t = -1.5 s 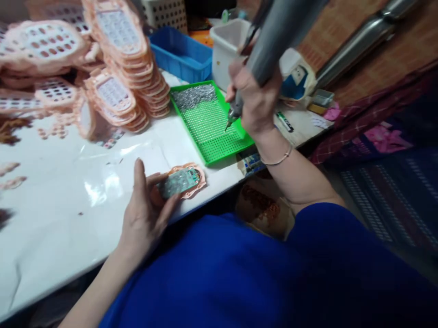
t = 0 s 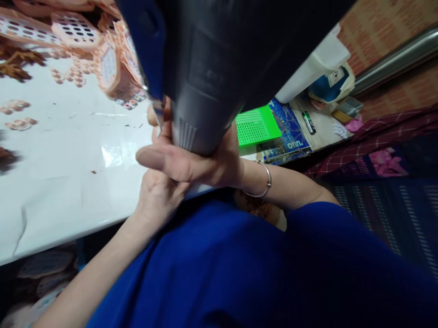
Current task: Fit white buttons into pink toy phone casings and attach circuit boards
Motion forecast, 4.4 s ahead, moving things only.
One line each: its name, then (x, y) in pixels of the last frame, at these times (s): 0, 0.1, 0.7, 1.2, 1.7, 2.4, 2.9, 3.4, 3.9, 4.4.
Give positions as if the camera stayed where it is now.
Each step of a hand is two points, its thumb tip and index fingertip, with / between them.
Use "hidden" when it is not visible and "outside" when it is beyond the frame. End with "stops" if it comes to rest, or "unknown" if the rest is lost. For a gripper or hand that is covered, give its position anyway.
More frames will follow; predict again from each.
pink phone casing with circuit board: hidden hidden (171, 168) (168, 164) (31, 232) outside (28, 207) (75, 209) (115, 210) (118, 207)
brown plastic antler piece: hidden hidden hidden hidden hidden (139, 151) (128, 152) (135, 142) (135, 156) (139, 157)
left hand: (194, 172)/(188, 155) (192, 172)/(187, 155) (170, 179)/(142, 135) (171, 174)/(166, 156) (34, 224)/(63, 198) outside/(8, 189) (35, 191)/(43, 172) (80, 196)/(90, 173) (127, 194)/(133, 174) (131, 194)/(137, 172)

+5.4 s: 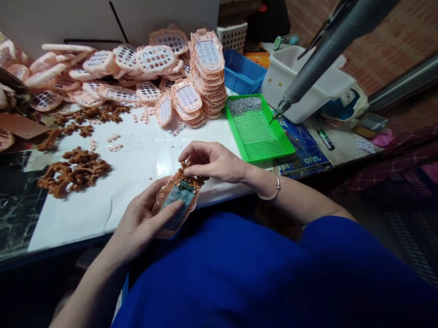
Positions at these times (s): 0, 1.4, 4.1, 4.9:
pink phone casing with circuit board: (177, 202) (158, 171) (206, 165) (200, 142)
brown plastic antler piece: (192, 173) (151, 138) (194, 133) (189, 109)
pink phone front casing with white keypad: (165, 111) (165, 111) (168, 172) (175, 174)
left hand: (185, 203)/(179, 182) (161, 166)/(155, 157) (192, 160)/(185, 156) (144, 167)/(160, 150)
right hand: (184, 174)/(182, 164) (165, 144)/(166, 147) (220, 139)/(182, 154) (210, 120)/(182, 127)

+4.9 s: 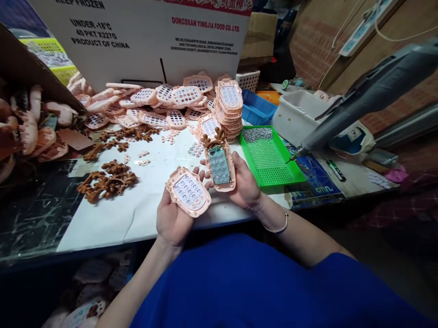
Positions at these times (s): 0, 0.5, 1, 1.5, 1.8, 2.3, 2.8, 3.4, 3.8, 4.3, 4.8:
pink phone casing with circuit board: (220, 166) (178, 185) (176, 188) (179, 192) (200, 206) (209, 203) (207, 200) (203, 192) (213, 197) (213, 188) (199, 173)
brown plastic antler piece: (214, 138) (159, 169) (156, 173) (161, 180) (185, 189) (196, 191) (193, 187) (193, 182) (212, 185) (229, 167) (195, 146)
pink phone front casing with white keypad: (188, 191) (169, 192) (169, 195) (172, 197) (196, 200) (208, 197) (205, 194) (200, 185) (211, 190) (211, 184) hidden
left hand: (167, 183)/(182, 168) (146, 181)/(174, 164) (147, 185)/(173, 165) (173, 197)/(173, 177) (189, 206)/(187, 184) (200, 204)/(199, 186) (197, 200)/(198, 185) (195, 198)/(194, 184) (204, 202)/(203, 188) (213, 199)/(208, 185) (188, 173)/(200, 165)
right hand: (230, 149)/(204, 151) (164, 206)/(172, 167) (167, 216)/(167, 173) (183, 218)/(175, 178) (196, 193)/(195, 187) (206, 199)/(207, 190) (202, 196)/(205, 187) (202, 195)/(204, 183) (207, 197)/(206, 186) (230, 182)/(228, 157) (266, 172)/(258, 166)

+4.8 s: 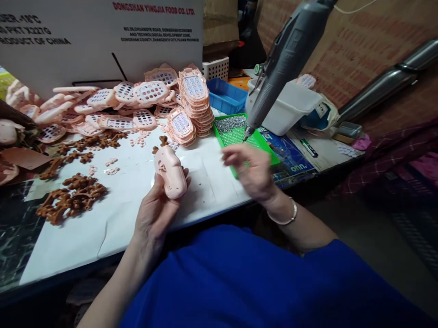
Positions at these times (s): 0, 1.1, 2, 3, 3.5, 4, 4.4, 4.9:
grey electric screwdriver: (284, 64) hidden (297, 95) (307, 87) (314, 81) (305, 99) (324, 82) (260, 89)
pink phone casing with circuit board: (170, 172) (213, 185) (224, 185) (225, 190) (224, 187) (224, 186) (224, 187) (222, 189)
brown plastic antler piece: (160, 145) (207, 159) (220, 159) (222, 161) (222, 162) (223, 161) (222, 163) (213, 163)
left hand: (158, 174)/(169, 164) (216, 175)/(209, 167) (231, 173)/(223, 169) (231, 173)/(221, 169) (229, 175)/(221, 171) (229, 174)/(220, 170) (232, 179)/(222, 170) (226, 177)/(220, 169)

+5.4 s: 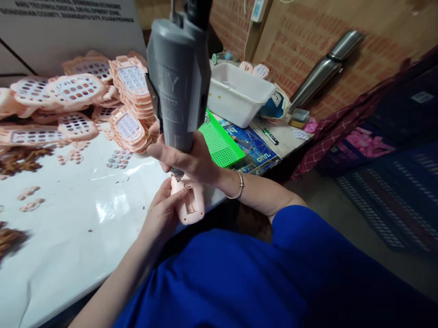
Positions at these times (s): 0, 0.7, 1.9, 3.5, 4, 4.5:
grey electric screwdriver: (178, 96) (213, 87) hidden (181, 101) (174, 131) (227, 38)
pink phone casing with circuit board: (188, 200) (174, 198) (159, 185) (157, 187) (142, 184) (122, 191)
brown plastic antler piece: (167, 170) (161, 168) (140, 167) (137, 169) (133, 169) (80, 170)
left hand: (191, 185)/(186, 175) (174, 197)/(175, 182) (163, 180)/(152, 164) (159, 182)/(157, 167) (166, 184)/(155, 166) (126, 183)/(115, 173)
right hand: (137, 147)/(146, 134) (181, 116)/(192, 116) unknown

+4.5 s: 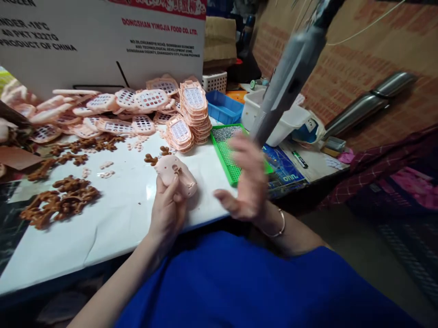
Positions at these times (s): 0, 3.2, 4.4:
left hand: (182, 171)/(174, 163) outside (75, 317)/(66, 321)
right hand: (199, 192)/(209, 149) (189, 201)/(190, 199) (187, 200)/(187, 203)

